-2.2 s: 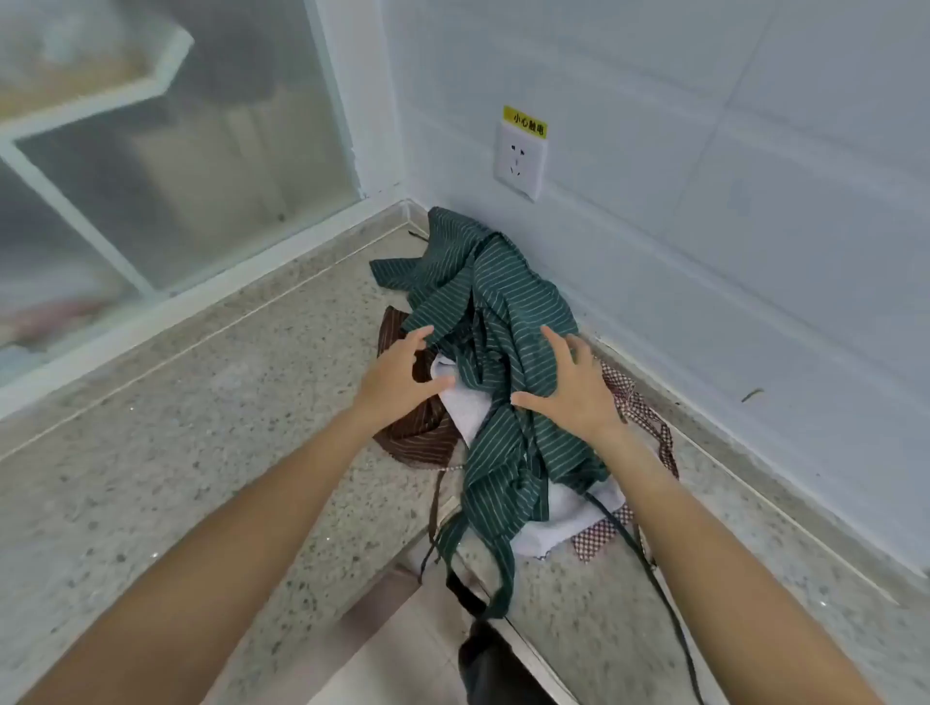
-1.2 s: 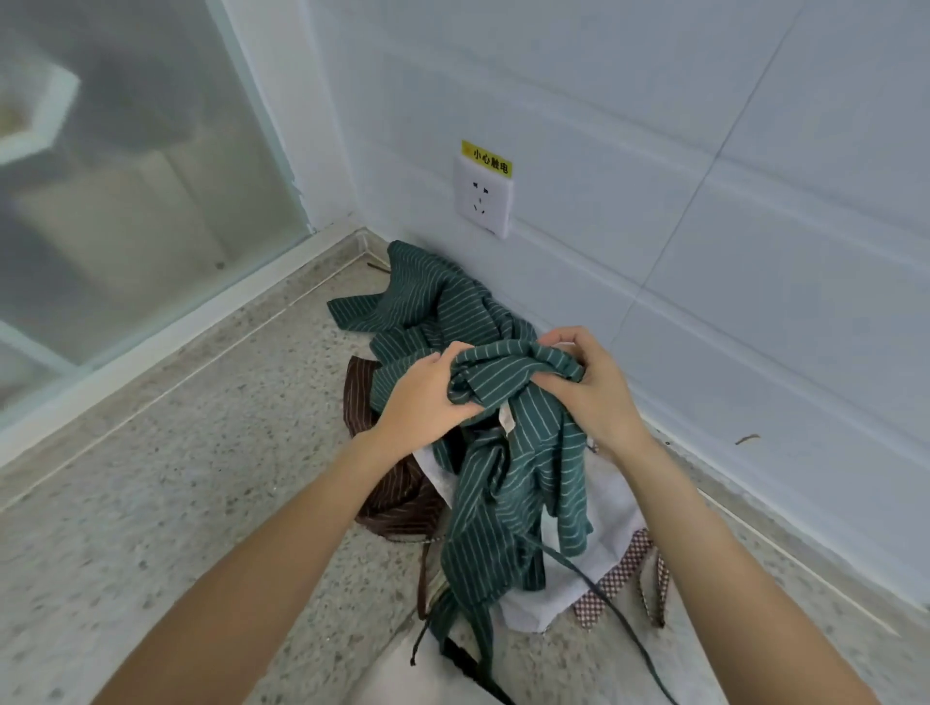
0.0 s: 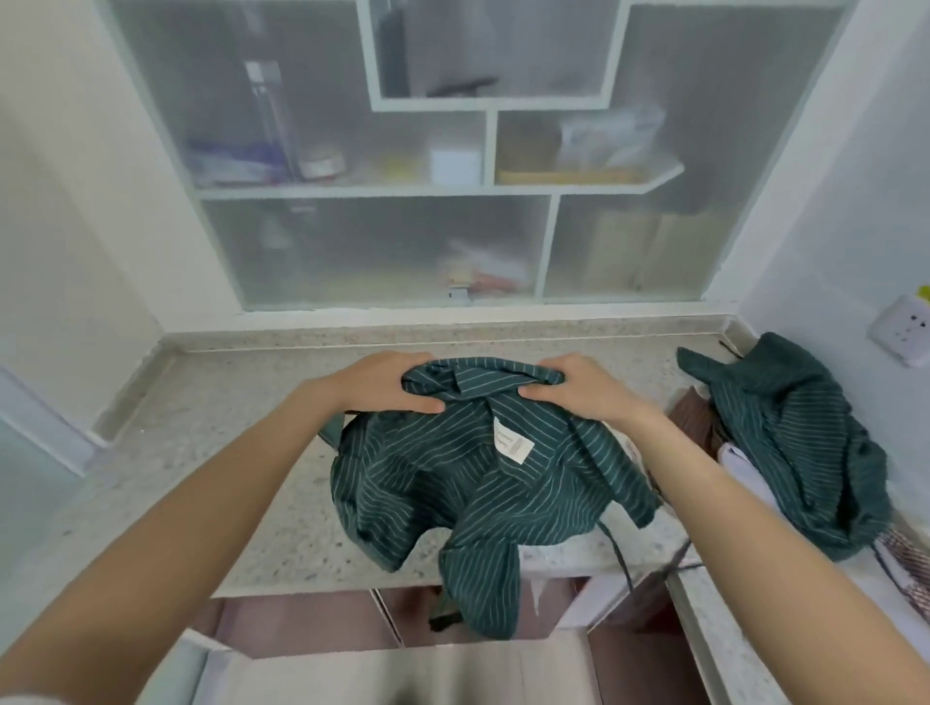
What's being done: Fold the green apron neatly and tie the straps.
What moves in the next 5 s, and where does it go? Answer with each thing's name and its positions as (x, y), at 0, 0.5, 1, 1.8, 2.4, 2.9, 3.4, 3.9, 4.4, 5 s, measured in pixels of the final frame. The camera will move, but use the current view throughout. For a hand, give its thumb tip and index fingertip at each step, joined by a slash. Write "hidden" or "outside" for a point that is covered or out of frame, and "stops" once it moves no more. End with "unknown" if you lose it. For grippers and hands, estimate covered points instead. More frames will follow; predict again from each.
green striped apron: (480, 472) (438, 376) (378, 370) (357, 426) (343, 438) (369, 456) (377, 434) (357, 427) (352, 429) (380, 421)
left hand: (451, 403)/(440, 358) (411, 308)/(406, 287) (294, 365)/(310, 361) (286, 478)/(297, 475) (272, 415)/(279, 414) (350, 370)/(351, 347) (322, 365)/(326, 364) (325, 351)/(326, 349) (339, 365)/(346, 354) (377, 489)/(382, 454)
right hand: (516, 387)/(519, 375) (467, 278)/(473, 261) (346, 407)/(335, 377) (364, 455)/(381, 442) (382, 438)/(391, 431) (422, 385)/(426, 369) (432, 357)/(421, 339) (373, 372)/(385, 364) (384, 374)/(389, 360) (443, 476)/(465, 461)

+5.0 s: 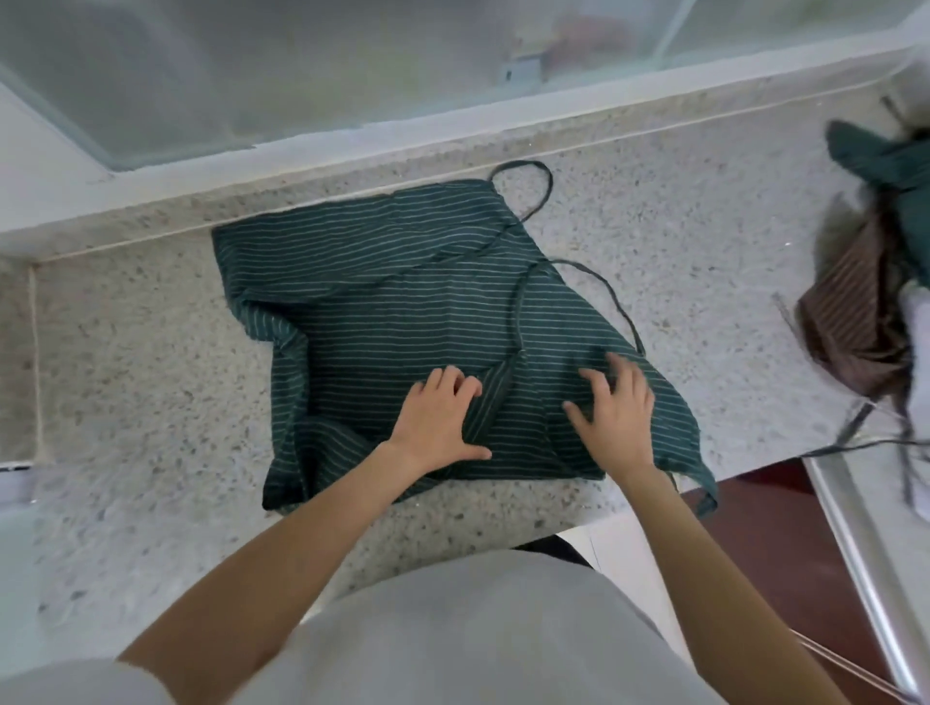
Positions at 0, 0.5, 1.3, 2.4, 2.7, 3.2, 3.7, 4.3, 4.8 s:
green striped apron: (443, 334) (442, 361) (463, 518) (472, 398) (459, 416) (469, 405) (489, 387) (503, 375) (483, 385)
left hand: (495, 455)/(475, 395) (371, 486)/(353, 456) outside/(424, 682) (573, 332)/(587, 328) (562, 344)/(560, 328) (619, 344)/(616, 341) (634, 291)/(638, 289) (603, 271)/(595, 264) (521, 311)/(506, 282)
right hand: (566, 406)/(587, 377) (510, 411)/(505, 395) (592, 659)/(583, 638) (654, 387)/(641, 379) (639, 397)/(642, 387) (642, 380)/(642, 374) (675, 351)/(667, 341) (693, 264)/(713, 250) (623, 365)/(628, 325)

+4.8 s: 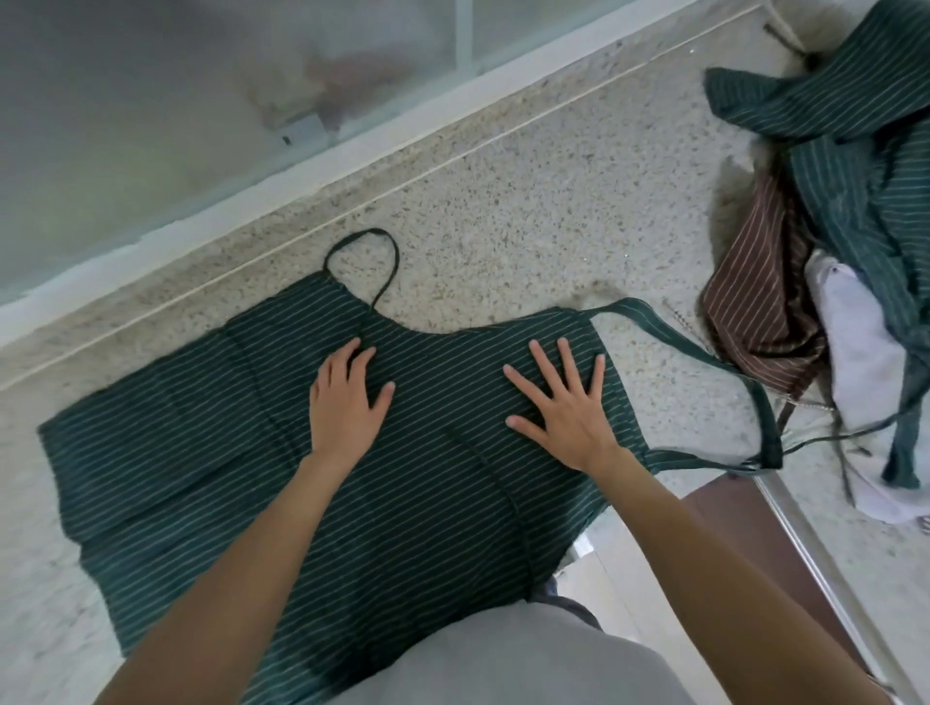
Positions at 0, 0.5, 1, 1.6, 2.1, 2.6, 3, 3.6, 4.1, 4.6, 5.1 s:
green striped apron: (356, 480) (344, 469) (335, 482) (344, 543) (339, 537) (338, 624) (352, 647) (314, 619) (267, 485) (294, 441) (290, 434)
left hand: (388, 382)/(367, 351) (430, 240)/(435, 231) (402, 524)/(404, 498) (440, 675)/(401, 613) (424, 665)/(403, 613) (481, 699)/(471, 683) outside outside outside (98, 410)/(99, 403) (94, 401)/(76, 399)
right hand: (508, 416)/(510, 366) (515, 397)/(508, 369) (483, 538)/(476, 531) (572, 576)/(559, 581) (539, 616)/(520, 593) outside/(508, 699) outside/(487, 687) (443, 618)/(476, 610) (321, 324)/(346, 317) (313, 274)/(332, 268) (325, 275)/(333, 257)

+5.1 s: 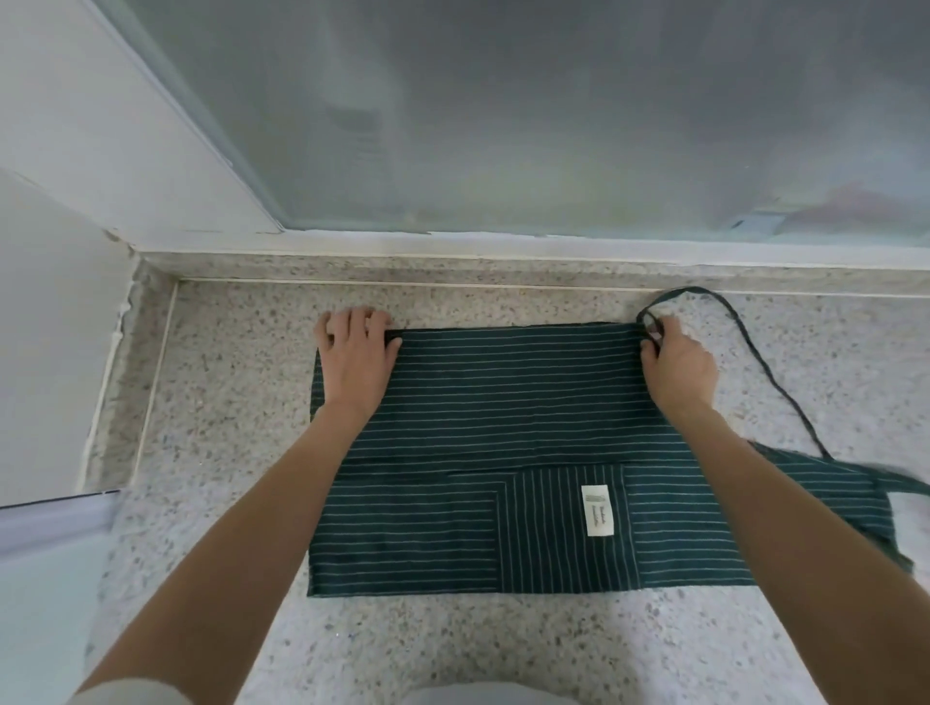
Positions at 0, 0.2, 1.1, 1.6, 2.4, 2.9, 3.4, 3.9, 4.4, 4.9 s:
green striped apron: (538, 465) (536, 459) (528, 479) (587, 497) (565, 477) (543, 476) (550, 502) (551, 430) (539, 421) (547, 424)
left hand: (393, 339)/(378, 329) (502, 392)/(492, 359) (682, 509)/(695, 488) (753, 443)/(748, 434) (673, 545)/(680, 484) (500, 587)/(490, 506) (433, 561)/(434, 543) (422, 377)/(419, 374) (420, 367)/(411, 361) (609, 452)/(591, 388)
right hand: (650, 341)/(661, 328) (659, 389)/(674, 348) (846, 617)/(862, 585) (825, 571)/(848, 561) (775, 529)/(792, 519) (577, 604)/(570, 578) (647, 572)/(649, 557) (617, 380)/(618, 370) (601, 369)/(617, 364) (713, 426)/(721, 417)

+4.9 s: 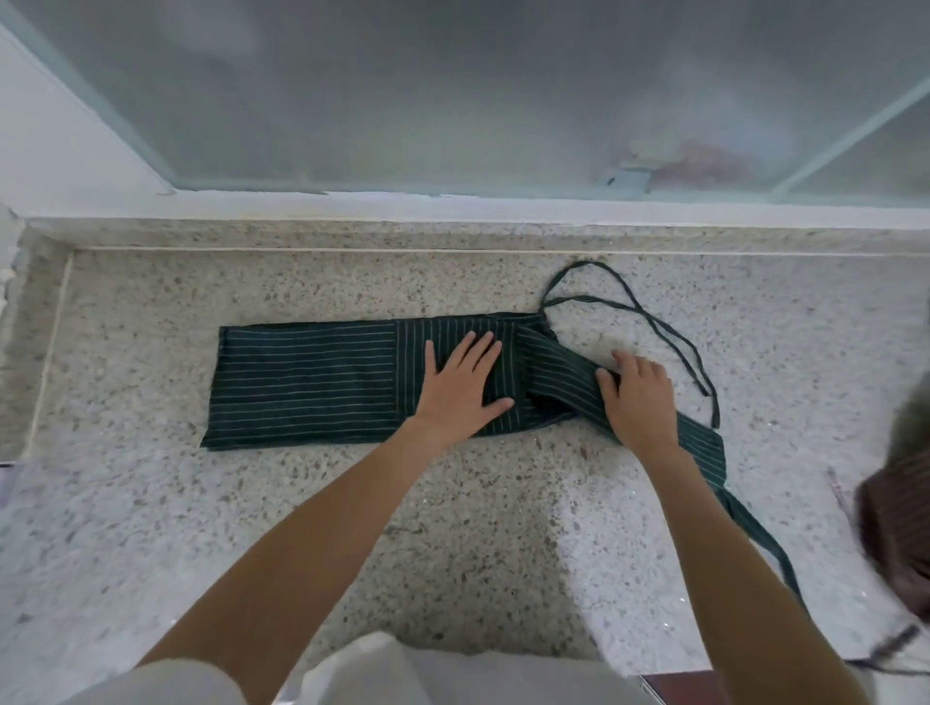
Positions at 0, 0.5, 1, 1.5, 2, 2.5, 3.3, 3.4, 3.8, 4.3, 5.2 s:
green striped apron: (458, 378) (430, 381) (428, 385) (429, 388) (451, 384) (481, 395) (511, 402) (540, 398) (562, 409) (570, 406) (592, 418)
left hand: (511, 399)/(496, 341) (450, 425)/(455, 352) (515, 431)/(502, 360) (521, 448)/(516, 365) (466, 402)/(464, 368) (255, 420)/(229, 391) (510, 391)/(506, 369) (579, 404)/(577, 386) (509, 436)/(484, 377) (469, 457)/(449, 394) (464, 462)/(499, 425)
right hand: (605, 371)/(616, 365) (590, 335)/(608, 330) (682, 385)/(700, 394) (697, 390)/(716, 403) (539, 410)/(537, 392) (440, 445)/(440, 403) (444, 515)/(448, 474) (489, 506)/(482, 480) (648, 435)/(642, 418) (603, 399)/(615, 351) (713, 455)/(714, 417)

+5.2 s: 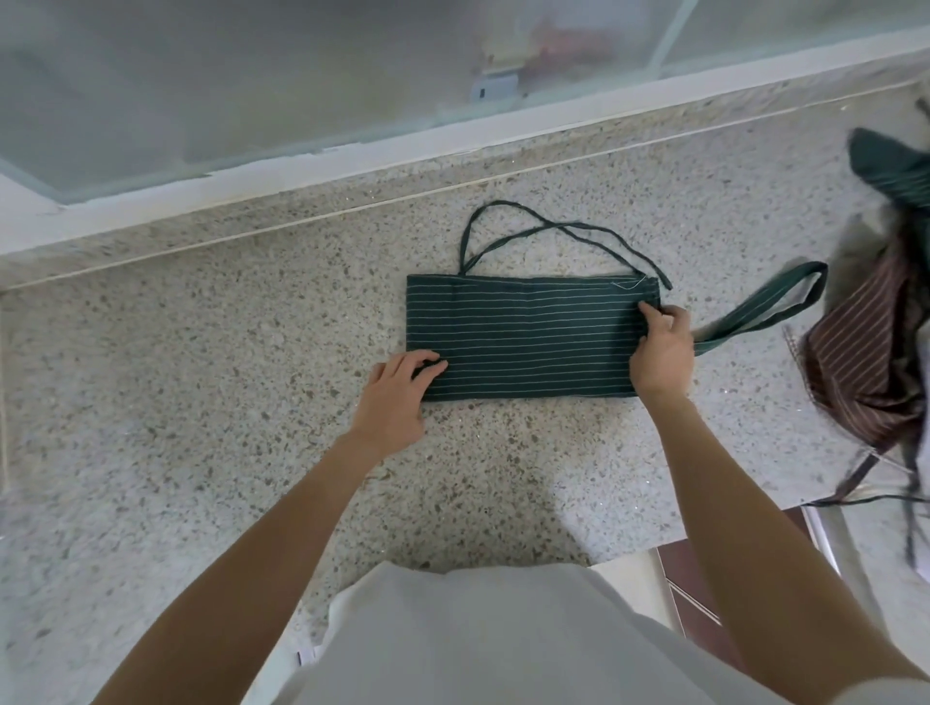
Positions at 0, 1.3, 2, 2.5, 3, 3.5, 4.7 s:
green striped apron: (530, 336) (502, 320) (517, 305) (525, 309) (524, 298) (523, 310) (451, 383)
left hand: (415, 404)/(441, 363) (423, 388)/(425, 382) (486, 232)/(487, 228) (501, 341)/(510, 291) (479, 366)/(492, 296) (480, 274)/(459, 285) (448, 413)/(425, 354)
right hand: (652, 343)/(648, 307) (538, 398)/(542, 362) (573, 341)/(569, 351) (572, 354)/(580, 351) (565, 335)/(568, 330) (569, 289)/(585, 277) (458, 418)/(455, 335)

